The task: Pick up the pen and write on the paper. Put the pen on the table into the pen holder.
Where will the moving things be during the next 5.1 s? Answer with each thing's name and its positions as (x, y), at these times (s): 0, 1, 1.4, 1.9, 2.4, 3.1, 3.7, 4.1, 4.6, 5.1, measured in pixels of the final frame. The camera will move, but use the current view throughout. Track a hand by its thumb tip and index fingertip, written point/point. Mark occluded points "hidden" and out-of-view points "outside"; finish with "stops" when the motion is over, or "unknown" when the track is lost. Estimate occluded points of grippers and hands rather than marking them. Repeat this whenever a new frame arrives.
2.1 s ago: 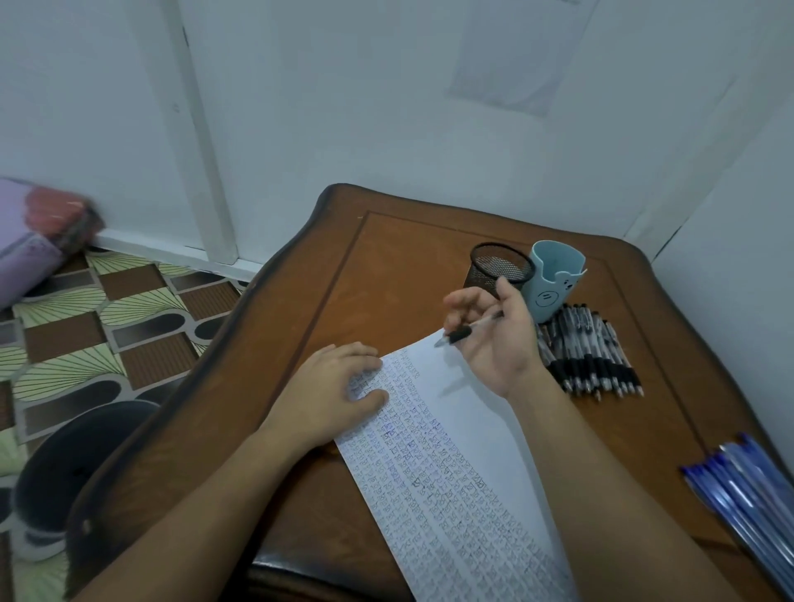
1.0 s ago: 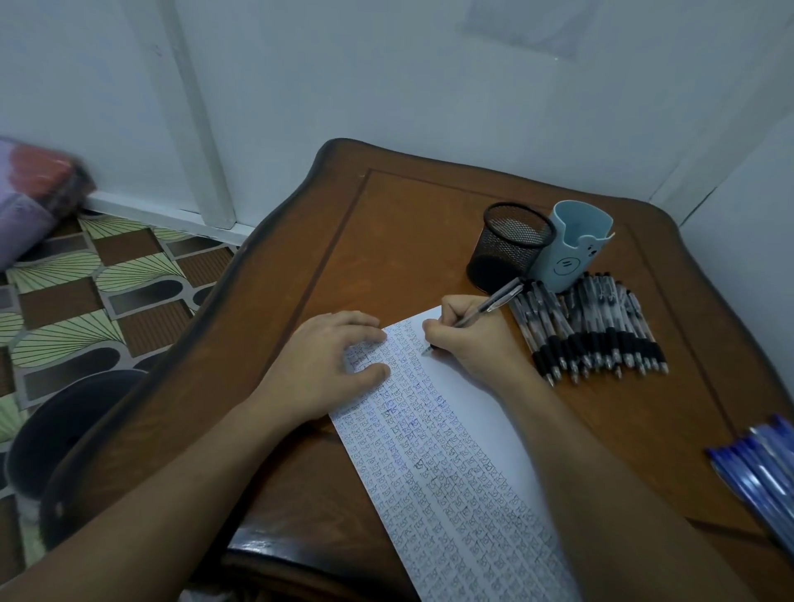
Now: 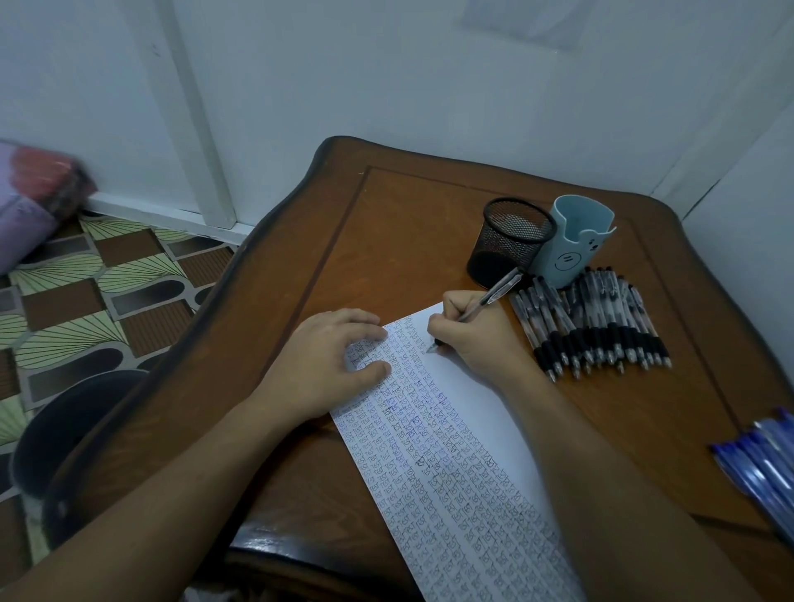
black pen with clear barrel: (475, 309) (477, 308) (479, 306) (490, 302) (476, 309) (500, 291) (519, 336) (554, 417) (565, 417) (562, 417)
sheet of paper with handwriting: (450, 462) (451, 463) (452, 463) (452, 462) (451, 462) (453, 463) (444, 462) (463, 471) (469, 474) (469, 474)
left hand: (394, 362)/(390, 330) (392, 362)/(390, 330) (392, 362)/(390, 332) (392, 363)/(390, 331) (391, 365)/(390, 328) (391, 363)/(391, 331) (391, 353)/(413, 343) (440, 368)/(451, 348) (488, 328)/(463, 283) (558, 251)/(484, 199)
right hand: (430, 326)/(464, 329) (435, 323)/(465, 326) (437, 320)/(465, 325) (444, 310)/(471, 319) (436, 318)/(463, 330) (465, 266)/(462, 302) (503, 296)/(480, 315) (543, 390)/(533, 404) (558, 388)/(549, 397) (556, 387)/(551, 391)

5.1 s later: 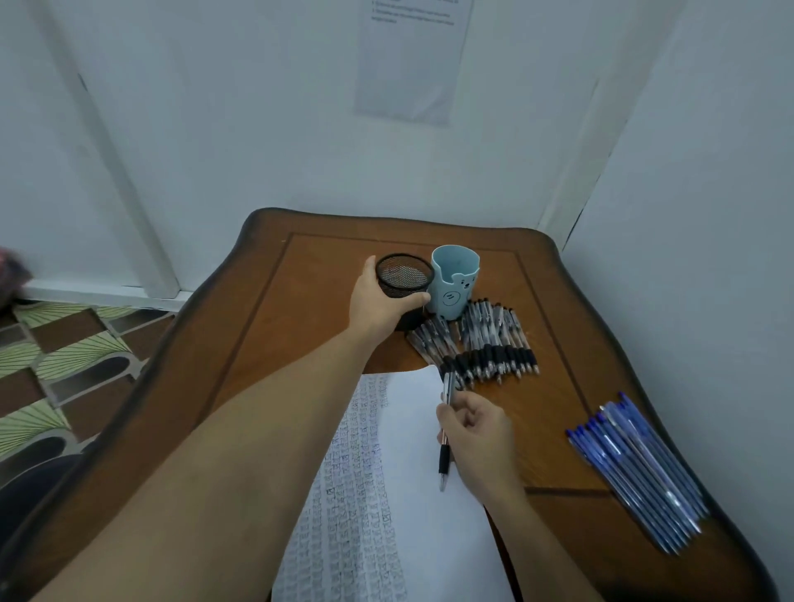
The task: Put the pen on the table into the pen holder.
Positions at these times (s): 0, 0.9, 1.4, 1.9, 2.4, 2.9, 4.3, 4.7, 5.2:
black pen with clear barrel: (447, 428) (444, 427) (416, 300) (361, 359) (361, 359) (361, 359) (361, 359) hidden hidden
black mesh pen holder: (403, 290) (359, 386) stops
bunch of black pens: (443, 348) (443, 348) (443, 348) (435, 353) (430, 343) (417, 342) (424, 285) (396, 282) (376, 323)
left hand: (430, 295)/(375, 258) (381, 405)/(335, 350) (372, 412)/(321, 347) stops
right hand: (438, 404)/(433, 408) (437, 405)/(433, 412) (413, 283)/(412, 276) (427, 344)/(434, 325) (403, 361)/(424, 314) (401, 371)/(407, 309) (399, 286)/(408, 203) (379, 274)/(410, 187) (353, 328)/(389, 244)

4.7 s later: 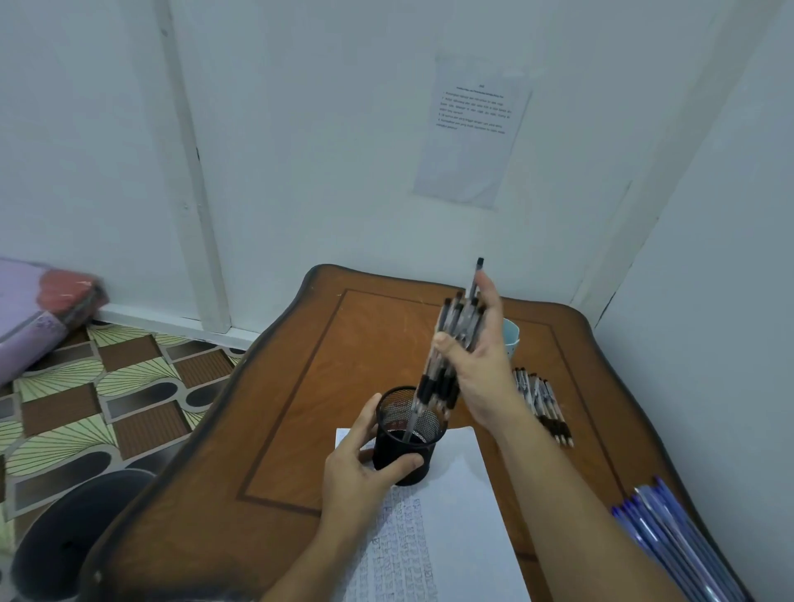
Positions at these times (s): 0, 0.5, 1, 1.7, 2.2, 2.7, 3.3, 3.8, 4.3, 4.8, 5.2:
black mesh pen holder: (408, 436) (405, 439) (417, 440) (460, 428) stops
bunch of black pens: (452, 348) (431, 383) (465, 387) stops
bunch of black pens: (545, 406) (545, 406) (545, 406) (534, 407) (521, 404) (527, 403) (526, 398) (528, 397) (535, 396) (557, 383) (542, 398)
left hand: (418, 467)/(386, 397) (419, 465)/(384, 395) (427, 462)/(395, 392) (460, 452)/(440, 382) stops
right hand: (439, 340)/(473, 273) (411, 384)/(450, 316) (429, 411)/(438, 374) (501, 397)/(543, 357) (493, 418)/(520, 354) (511, 427)/(520, 345) (515, 420)/(517, 337) (512, 415)/(518, 339) (520, 415)/(538, 336) (532, 394)/(579, 323) (519, 412)/(558, 340)

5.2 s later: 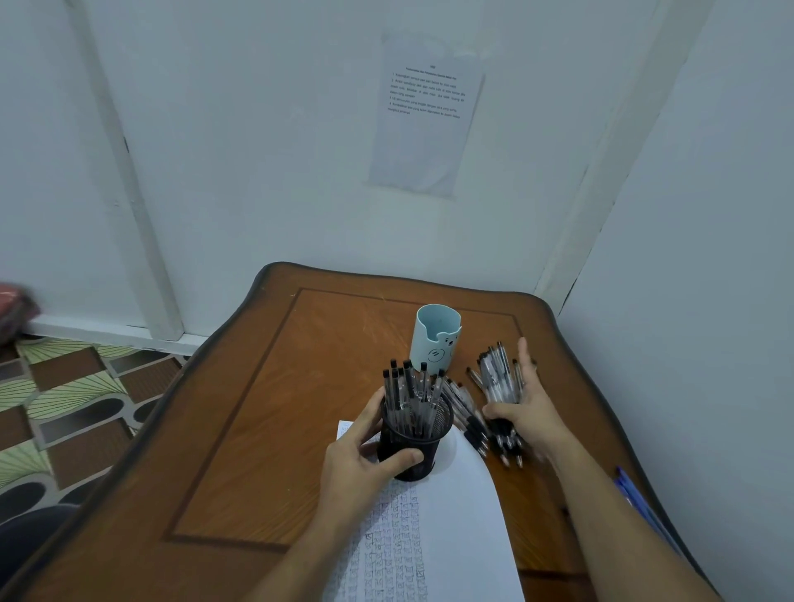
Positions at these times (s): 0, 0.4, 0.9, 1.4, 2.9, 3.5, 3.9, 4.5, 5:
bunch of black pens: (502, 397) (499, 356) (448, 356) (436, 348) (427, 383) (424, 387) (425, 387) (420, 391) (416, 400)
right hand: (480, 413)/(518, 334) (467, 375)/(526, 294) (415, 372)/(489, 305) (409, 370)/(458, 304) (407, 385)/(431, 331) (424, 398)/(471, 315) (427, 407)/(452, 331) (394, 385)/(397, 317) (401, 382)/(404, 326)

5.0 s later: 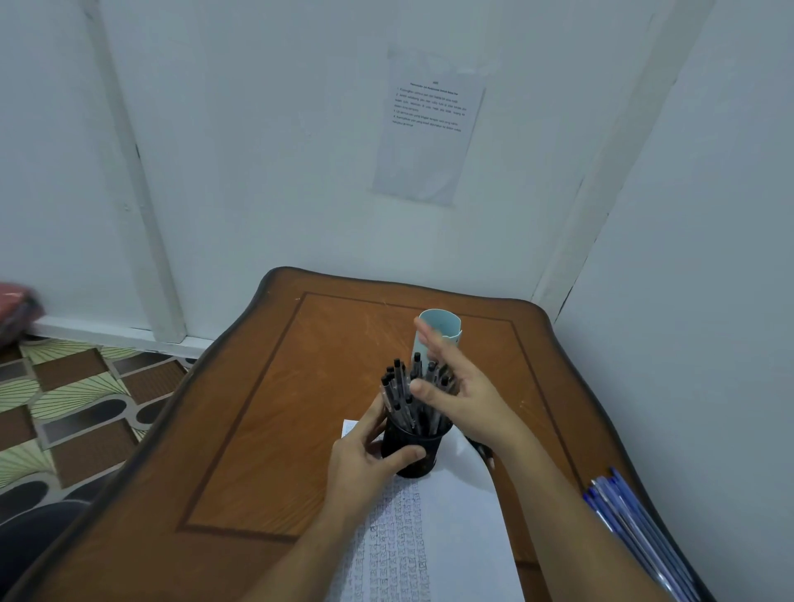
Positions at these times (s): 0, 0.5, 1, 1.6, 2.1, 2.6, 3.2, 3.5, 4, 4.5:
bunch of black pens: (484, 451) (484, 451) (484, 451) (472, 416) (476, 416) (485, 425) (477, 417) stops
right hand: (406, 380)/(409, 327) (426, 375)/(418, 340) (441, 373)/(437, 353) (439, 419)/(464, 364) (453, 419)/(467, 371) (481, 398)/(479, 384) (440, 433)/(445, 377) (448, 432)/(435, 400) (462, 438)/(445, 404) (468, 432)/(446, 379)

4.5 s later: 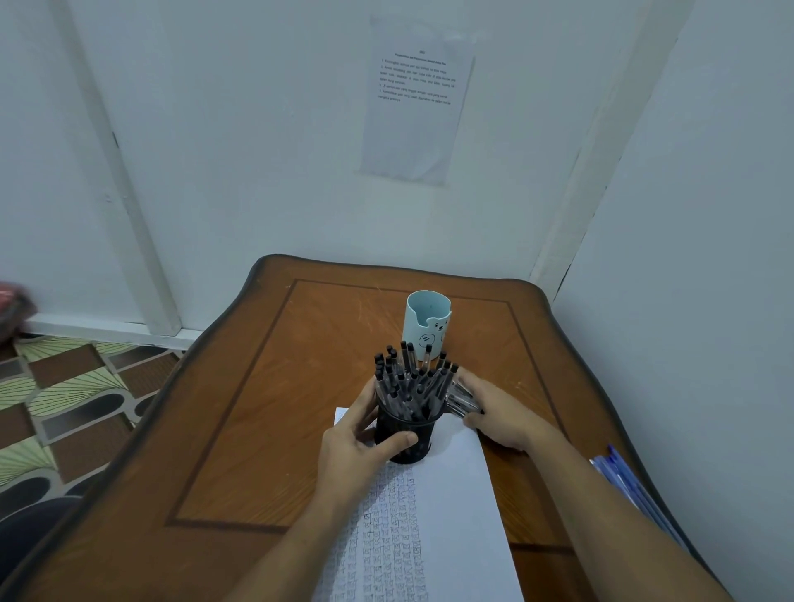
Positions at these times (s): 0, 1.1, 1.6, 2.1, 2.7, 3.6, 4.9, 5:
bunch of black pens: (468, 401) (480, 403) (497, 372) (479, 324) (455, 353) (445, 365) (436, 368) (436, 371)
right hand: (463, 416)/(440, 363) (465, 415)/(449, 362) (482, 371)/(490, 317) (461, 326)/(503, 272) (439, 353)/(487, 307) (431, 367)/(463, 327) (426, 395)/(431, 317) (423, 397)/(438, 311)

